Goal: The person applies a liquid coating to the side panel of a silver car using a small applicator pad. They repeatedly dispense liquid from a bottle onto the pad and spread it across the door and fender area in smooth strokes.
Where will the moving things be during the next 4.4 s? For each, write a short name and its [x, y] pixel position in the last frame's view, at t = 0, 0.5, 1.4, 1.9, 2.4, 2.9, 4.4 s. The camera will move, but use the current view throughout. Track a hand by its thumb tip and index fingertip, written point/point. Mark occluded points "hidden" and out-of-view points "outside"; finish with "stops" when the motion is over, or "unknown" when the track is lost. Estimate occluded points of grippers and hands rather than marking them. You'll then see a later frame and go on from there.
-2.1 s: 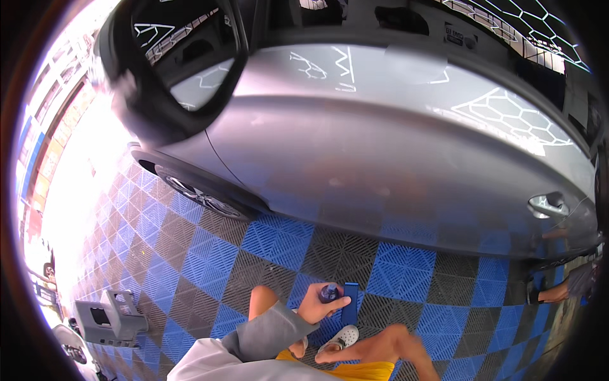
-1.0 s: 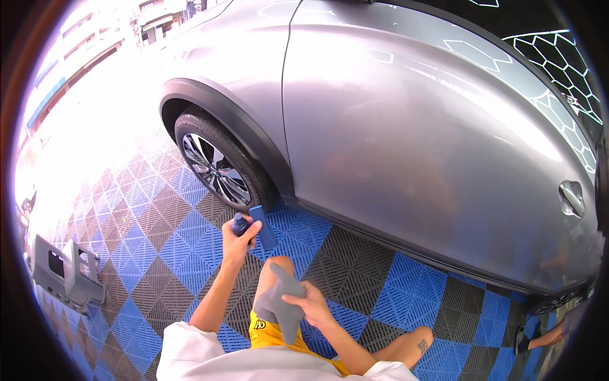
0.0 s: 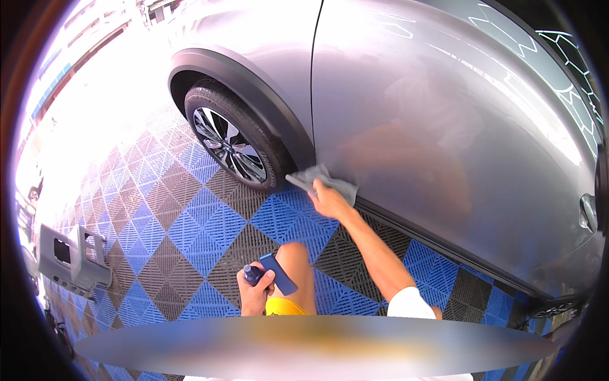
small dark blue coating bottle: [253, 275] [270, 291] [363, 266] [377, 266] [387, 265] [394, 271] [393, 274]
blue and yellow applicator pad: [279, 273] [298, 297] [382, 281] [391, 286] [386, 289] [385, 286] [391, 283]
gray microfiber cloth: [325, 185] [273, 258] [287, 289] stops
left hand: [271, 271]/[264, 275] [293, 291]/[282, 293] [383, 274]/[379, 272] [376, 276]/[378, 255] [384, 276]/[396, 259] [388, 278]/[404, 265] [387, 281]/[403, 267]
right hand: [310, 194]/[316, 187] [307, 263]/[303, 255] [394, 281]/[391, 276] [401, 286]/[401, 273] [395, 289]/[394, 276] [395, 287]/[395, 274] [399, 284]/[398, 274]

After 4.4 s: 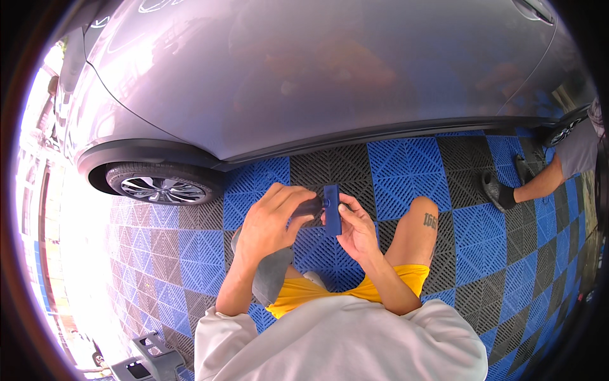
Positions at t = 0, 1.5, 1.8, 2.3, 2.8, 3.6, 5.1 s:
small dark blue coating bottle: [306, 208] [310, 210] [309, 209] [303, 198] [308, 212] [281, 197] [271, 212]
blue and yellow applicator pad: [332, 211] [333, 209] [333, 211] [331, 218] [335, 212] [339, 217] [339, 168]
left hand: [308, 217]/[310, 194] [315, 221]/[317, 198] [313, 220]/[314, 196] [309, 209]/[308, 186] [312, 221]/[315, 199] [285, 209]/[281, 187] [273, 218]/[273, 207]
right hand: [342, 207]/[335, 197] [344, 205]/[337, 197] [345, 206]/[337, 198] [342, 212]/[333, 203] [345, 208]/[339, 200] [351, 213]/[341, 204] [346, 172]/[343, 156]

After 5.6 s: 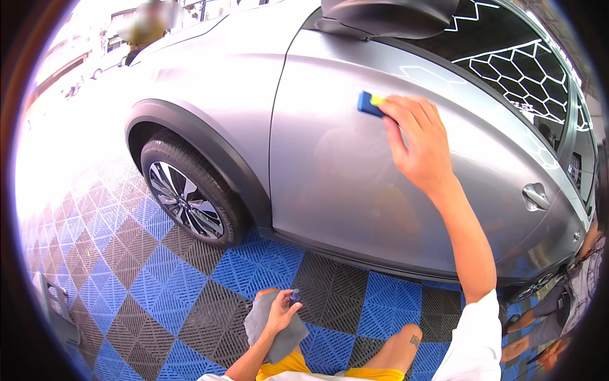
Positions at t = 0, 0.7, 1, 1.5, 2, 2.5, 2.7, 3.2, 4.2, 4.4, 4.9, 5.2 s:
small dark blue coating bottle: [293, 297] [286, 297] [282, 297] [278, 299] [277, 297] [275, 296] [275, 297] [276, 296] [280, 298] stops
blue and yellow applicator pad: [375, 106] [306, 33] [308, 34] [311, 37] [382, 51] [414, 60] [414, 63] [409, 114] [279, 119] [290, 84] [300, 36] [338, 43]
left hand: [300, 305]/[294, 293] [293, 304]/[287, 292] [290, 302]/[284, 292] [286, 303]/[280, 293] [285, 302]/[279, 292] [281, 301]/[276, 292] [281, 301]/[276, 292] [282, 302]/[277, 293] [288, 304]/[282, 293] stops
right hand: [389, 123]/[384, 108] [311, 48]/[309, 40] [309, 47]/[310, 38] [314, 51]/[317, 49] [393, 65]/[388, 57] [423, 66]/[421, 65] [423, 72]/[421, 69] [415, 127]/[412, 118] [283, 133]/[281, 124] [291, 97]/[292, 93] [304, 45]/[306, 48] [345, 53]/[343, 53]

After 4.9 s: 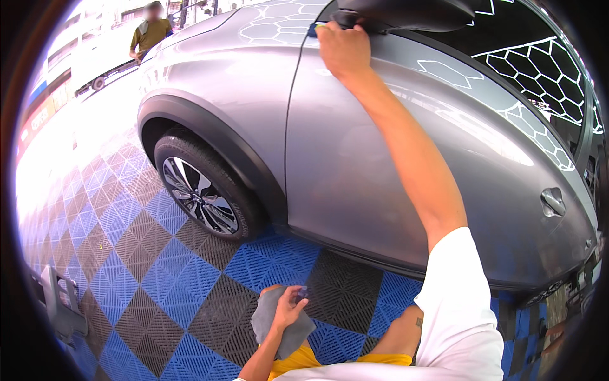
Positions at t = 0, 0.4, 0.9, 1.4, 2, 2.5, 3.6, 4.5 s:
small dark blue coating bottle: [299, 295] [299, 294] [293, 295] [295, 296] [281, 293] [273, 293] [292, 294] [289, 298]
blue and yellow applicator pad: [320, 30] [359, 37] [373, 102] [315, 85] [385, 86] [406, 79] [326, 29] [380, 77]
left hand: [308, 300]/[303, 289] [306, 301]/[301, 290] [301, 301]/[296, 290] [303, 302]/[298, 290] [287, 298]/[282, 288] [280, 297]/[273, 287] [301, 297]/[296, 287] [297, 302]/[292, 292]
right hand: [324, 39]/[326, 42] [367, 47]/[365, 48] [377, 116]/[373, 106] [304, 103]/[307, 105] [376, 99]/[379, 96] [395, 87]/[397, 86] [310, 41]/[314, 41] [359, 86]/[362, 87]

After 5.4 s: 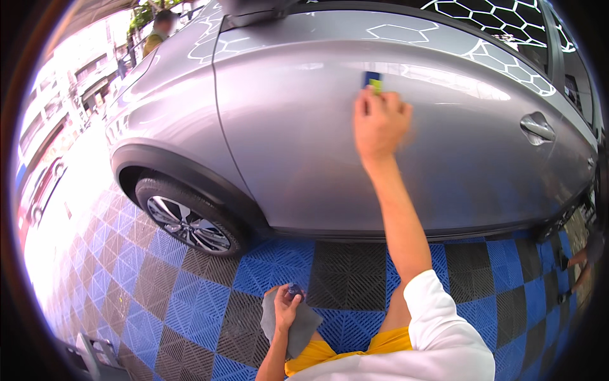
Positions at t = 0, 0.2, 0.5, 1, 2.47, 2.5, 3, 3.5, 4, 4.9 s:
blue and yellow applicator pad: [372, 83] [261, 87] [253, 95] [429, 98] [407, 16] [398, 15] [291, 18] [428, 25] [389, 27] [371, 52]
right hand: [361, 92]/[366, 89] [260, 104]/[262, 99] [253, 116]/[253, 107] [414, 107]/[417, 106] [422, 19]/[416, 17] [413, 17]/[407, 15] [310, 21]/[302, 19] [424, 33]/[424, 34] [381, 39]/[382, 41] [369, 66]/[370, 65]

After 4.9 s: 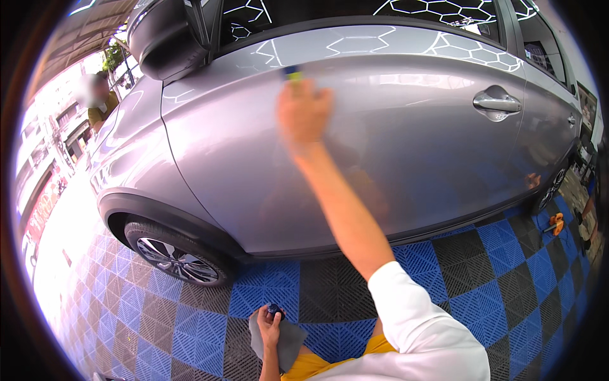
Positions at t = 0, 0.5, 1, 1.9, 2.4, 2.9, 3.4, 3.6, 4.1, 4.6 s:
small dark blue coating bottle: [273, 312] [276, 308] [300, 287] [323, 291] [321, 283] [326, 286] [323, 281] [321, 282] [308, 294] [266, 323]
blue and yellow applicator pad: [293, 75] [372, 75] [335, 292] [341, 295] [340, 300] [343, 298] [343, 299] [345, 298] [347, 282] [351, 15]
left hand: [280, 312]/[272, 306] [283, 309]/[275, 302] [305, 297]/[300, 278] [320, 300]/[332, 285] [318, 290]/[327, 274] [321, 295]/[335, 280] [321, 289]/[331, 273] [319, 289]/[327, 272] [314, 303]/[310, 284] [275, 324]/[263, 318]
right hand: [294, 90]/[295, 88] [364, 88]/[365, 87] [343, 284]/[334, 278] [348, 290]/[340, 283] [348, 293]/[340, 286] [350, 292]/[342, 284] [350, 292]/[341, 285] [351, 291]/[343, 284] [354, 274]/[349, 267] [356, 22]/[349, 13]

